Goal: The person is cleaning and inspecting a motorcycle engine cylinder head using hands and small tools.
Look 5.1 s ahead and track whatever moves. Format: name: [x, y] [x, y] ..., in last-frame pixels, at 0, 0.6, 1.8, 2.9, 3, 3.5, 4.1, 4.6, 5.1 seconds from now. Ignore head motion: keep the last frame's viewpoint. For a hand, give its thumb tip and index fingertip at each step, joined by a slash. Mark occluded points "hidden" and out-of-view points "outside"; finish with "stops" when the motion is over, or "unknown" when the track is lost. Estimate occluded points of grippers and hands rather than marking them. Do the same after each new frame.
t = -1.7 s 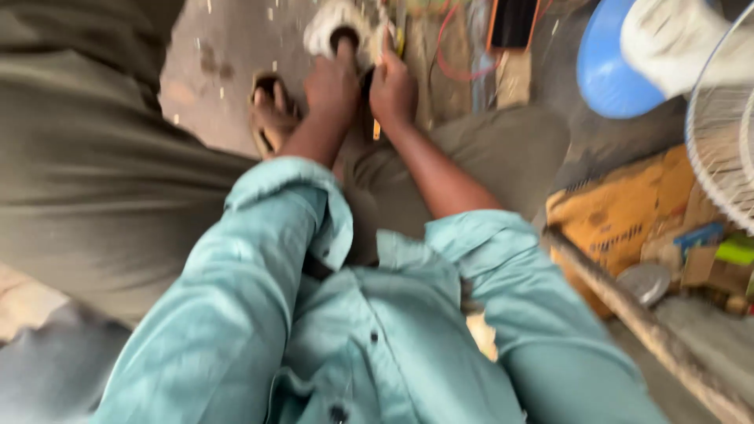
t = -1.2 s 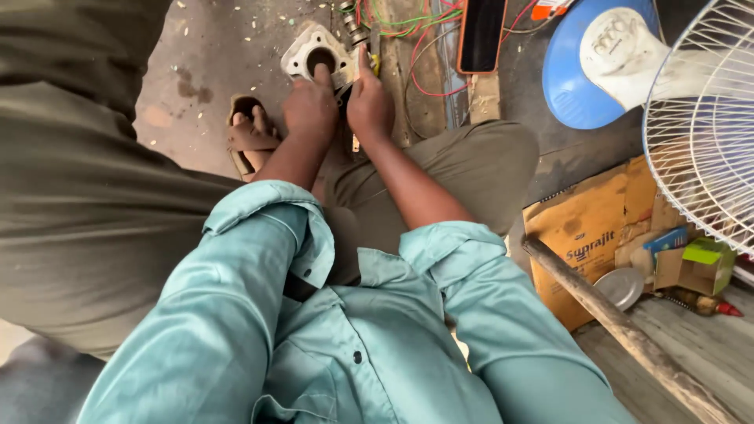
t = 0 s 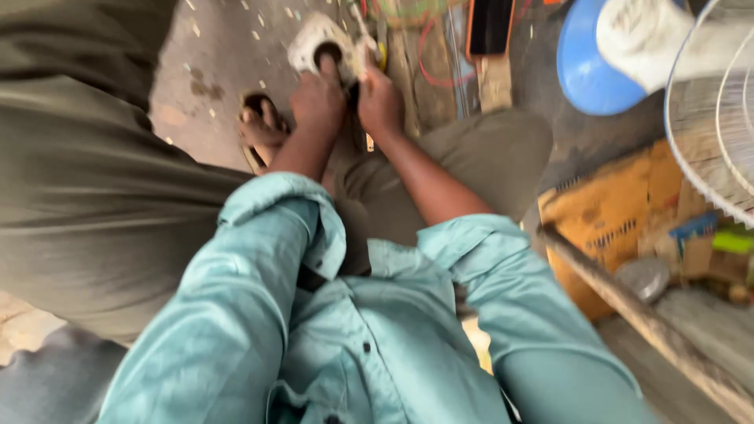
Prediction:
orange hacksaw blade: [369, 100] [361, 103] [361, 102] [362, 101] [369, 101] [364, 103] [363, 100] [312, 79] [384, 87]
beige sandpaper strip: hidden hidden hidden hidden hidden hidden hidden [290, 41] [324, 31]
left hand: [332, 87]/[324, 70] [335, 86]/[326, 70] [332, 83]/[322, 68] [335, 85]/[327, 70] [335, 83]/[325, 65] [334, 83]/[325, 71] [330, 79]/[321, 61] outside outside
right hand: [363, 74]/[365, 45] [355, 80]/[356, 51] [358, 82]/[364, 46] [360, 77]/[363, 48] [365, 79]/[370, 47] [360, 85]/[362, 49] [359, 80]/[357, 43] [309, 83]/[298, 50] [375, 139]/[371, 104]

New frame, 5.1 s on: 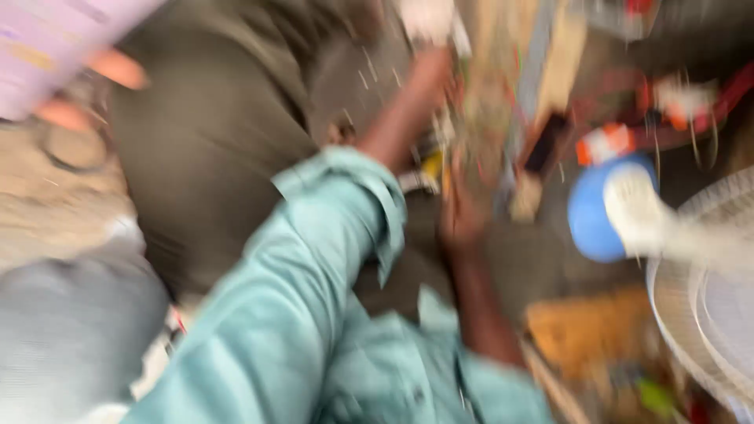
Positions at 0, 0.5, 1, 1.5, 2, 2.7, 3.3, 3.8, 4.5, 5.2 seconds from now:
orange hacksaw blade: [450, 117] [471, 133] [450, 91] [448, 102] [477, 142] [472, 135] [456, 134] [436, 106] [425, 135] [422, 137]
beige sandpaper strip: [427, 52] [439, 53] [449, 54] [445, 67] [446, 104] [361, 78] [387, 50] hidden hidden hidden
left hand: [396, 1]/[389, 6] [394, 101]/[389, 94] [408, 129]/[403, 131] [410, 139]/[408, 131] [429, 98]/[435, 79] [345, 86]/[324, 79] [370, 73]/[367, 60] [404, 143]/[384, 115] [407, 158]/[402, 146] [403, 179]/[394, 162]
right hand: [440, 160]/[449, 128] [482, 109]/[473, 107] [452, 73]/[444, 64] [455, 79]/[445, 74] [492, 115]/[481, 104] [488, 112]/[473, 101] [460, 111]/[453, 107] [439, 103]/[439, 74] [413, 152]/[416, 149] [410, 149]/[409, 150]

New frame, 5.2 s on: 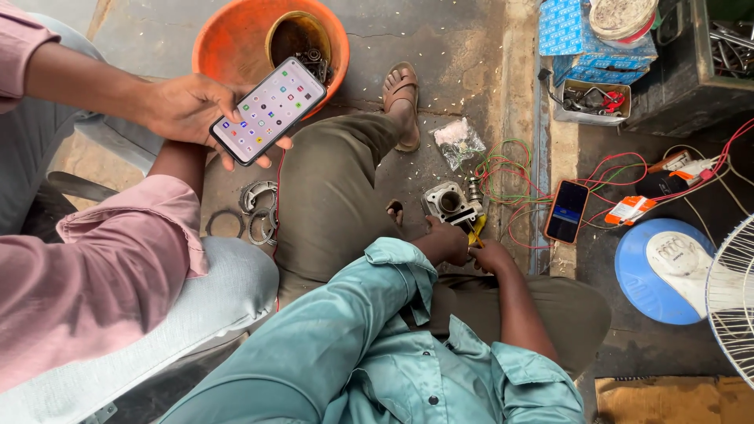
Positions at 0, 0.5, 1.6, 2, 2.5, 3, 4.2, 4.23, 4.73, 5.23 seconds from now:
silver engine cylinder block: [450, 205] [450, 205] [450, 205] [450, 205] [457, 223] [463, 216] [466, 217] [466, 217] [463, 215] hidden
orange hacksaw blade: [477, 241] [477, 240] [468, 219] [479, 233] [473, 224] [480, 235] [480, 230] [481, 230] [471, 241] [475, 235]
beige sandpaper strip: hidden hidden hidden [443, 207] [452, 214] [465, 209] [470, 214] [470, 214] [468, 221] hidden
left hand: [458, 258]/[453, 249] [457, 258]/[451, 252] [449, 231]/[436, 222] [427, 213]/[430, 206] [446, 221]/[442, 205] [445, 212]/[448, 205] [451, 216]/[450, 217] stops
right hand: [468, 249]/[468, 251] [467, 247]/[467, 249] [457, 220]/[456, 234] [480, 238]/[470, 238] [469, 229]/[466, 227] [480, 222]/[480, 230] [479, 218]/[481, 213] [480, 219]/[483, 210] [469, 232]/[481, 210] [474, 229]/[480, 216]

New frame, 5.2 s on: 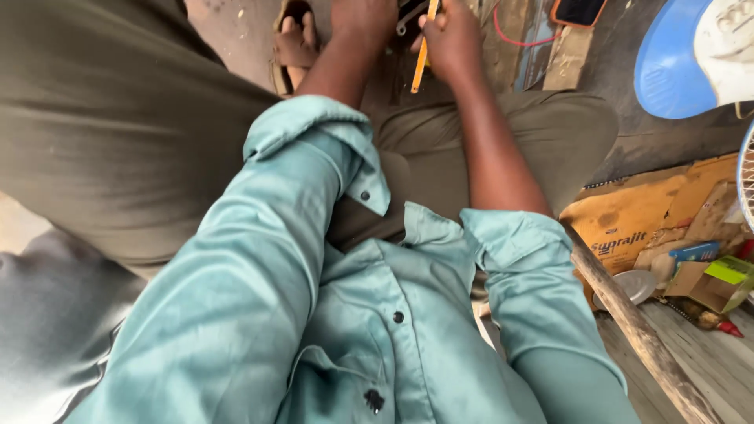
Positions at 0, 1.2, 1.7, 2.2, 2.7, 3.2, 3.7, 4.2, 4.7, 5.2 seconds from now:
silver engine cylinder block: hidden [393, 7] [371, 3] [377, 18] [381, 14] [386, 10] [381, 2] [372, 6] hidden hidden
orange hacksaw blade: [425, 38] [425, 90] [428, 39] [453, 81] [477, 121] [463, 67] [403, 78] [492, 67] outside [497, 46]
right hand: [423, 28]/outside [415, 84]/[415, 26] [417, 44]/outside [396, 106]/[394, 97] [448, 88]/[419, 85] [472, 37]/[457, 31] [403, 57]/[391, 62] [525, 42]/[517, 42] outside [506, 3]/[491, 4]

